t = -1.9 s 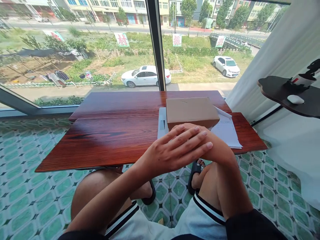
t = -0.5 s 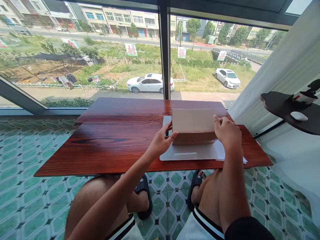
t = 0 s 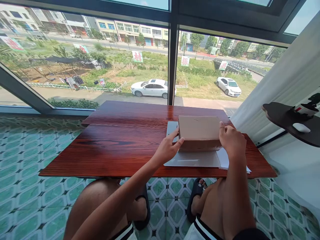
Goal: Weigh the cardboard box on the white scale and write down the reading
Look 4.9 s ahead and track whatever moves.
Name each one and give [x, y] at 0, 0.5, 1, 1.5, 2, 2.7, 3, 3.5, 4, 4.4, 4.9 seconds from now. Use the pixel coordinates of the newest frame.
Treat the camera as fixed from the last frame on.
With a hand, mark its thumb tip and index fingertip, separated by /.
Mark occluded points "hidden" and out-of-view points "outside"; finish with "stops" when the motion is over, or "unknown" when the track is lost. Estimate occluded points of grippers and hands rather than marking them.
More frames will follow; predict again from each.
brown cardboard box: [199, 132] [195, 129] [174, 124] [159, 121] [144, 123] [144, 127] [143, 127] [141, 129] [140, 131] stops
left hand: [184, 138]/[183, 127] [176, 134]/[174, 122] [149, 123]/[151, 115] [133, 117]/[134, 112] [123, 118]/[122, 113] [122, 121]/[120, 118] [122, 121]/[120, 119] [120, 122]/[118, 123] [120, 124]/[117, 127] [119, 124]/[117, 127] [122, 122]/[117, 118]
right hand: [221, 124]/[223, 132] [221, 123]/[219, 127] [198, 124]/[199, 131] [173, 132]/[180, 122] [162, 143]/[166, 127] [161, 146]/[164, 128] [162, 146]/[165, 129] [161, 147]/[163, 128] [156, 149]/[162, 127] [156, 149]/[161, 127] [163, 138]/[170, 123]

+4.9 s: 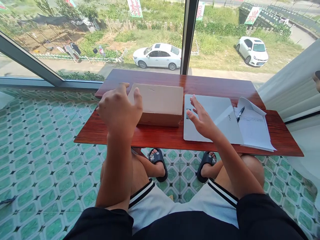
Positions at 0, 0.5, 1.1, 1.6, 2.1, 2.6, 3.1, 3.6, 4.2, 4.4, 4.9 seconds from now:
black pen: [241, 114] [241, 114] [241, 114] [241, 114] [241, 114] [241, 114] [240, 115] [280, 123] [279, 119] [278, 118] [274, 117]
left hand: [138, 92]/[131, 87] [175, 107]/[175, 112] [212, 141]/[206, 147] [221, 151]/[226, 150] [251, 165]/[257, 162] [253, 160]/[262, 158] [251, 160]/[259, 158] [252, 160]/[256, 157] stops
right hand: [186, 112]/[190, 95] [196, 111]/[190, 115] [204, 117]/[201, 121] [215, 124]/[211, 129] [250, 108]/[242, 106] [244, 109]/[237, 107] [244, 108]/[237, 107] [269, 108]/[265, 111] [253, 115]/[256, 121] stops

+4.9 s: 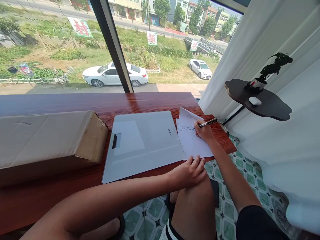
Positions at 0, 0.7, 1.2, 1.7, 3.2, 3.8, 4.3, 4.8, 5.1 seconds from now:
black pen: [207, 123] [208, 122] [207, 121] [207, 121] [196, 135] [194, 133] stops
left hand: [201, 173]/[202, 168] [201, 174]/[202, 168] [201, 173]/[202, 168] [201, 173]/[203, 168] [179, 182]/[186, 178] [102, 163]/[116, 160] [47, 162]/[65, 147] outside outside
right hand: [194, 123]/[197, 129] [194, 122]/[197, 128] [195, 123]/[197, 129] [194, 124]/[197, 130] [196, 125]/[193, 124] [197, 123]/[197, 121] [199, 122]/[200, 122] [187, 111]/[194, 114] [126, 117]/[136, 111]

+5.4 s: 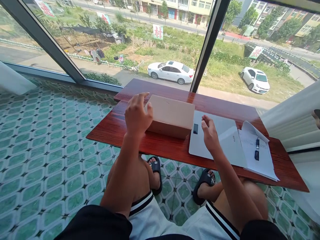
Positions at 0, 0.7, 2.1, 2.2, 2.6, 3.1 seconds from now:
brown cardboard box: [169, 116] [169, 115] [172, 113] [173, 111] [181, 107] [200, 110]
left hand: [149, 104]/[149, 94] [149, 106]/[145, 104] [155, 103]/[151, 104] [154, 103]/[150, 100] [161, 104]/[155, 93] [177, 111]/[174, 99]
right hand: [202, 121]/[202, 115] [191, 130]/[191, 118] [192, 132]/[191, 118] [194, 131]/[193, 117] [208, 127]/[206, 115] [237, 123]/[226, 116]

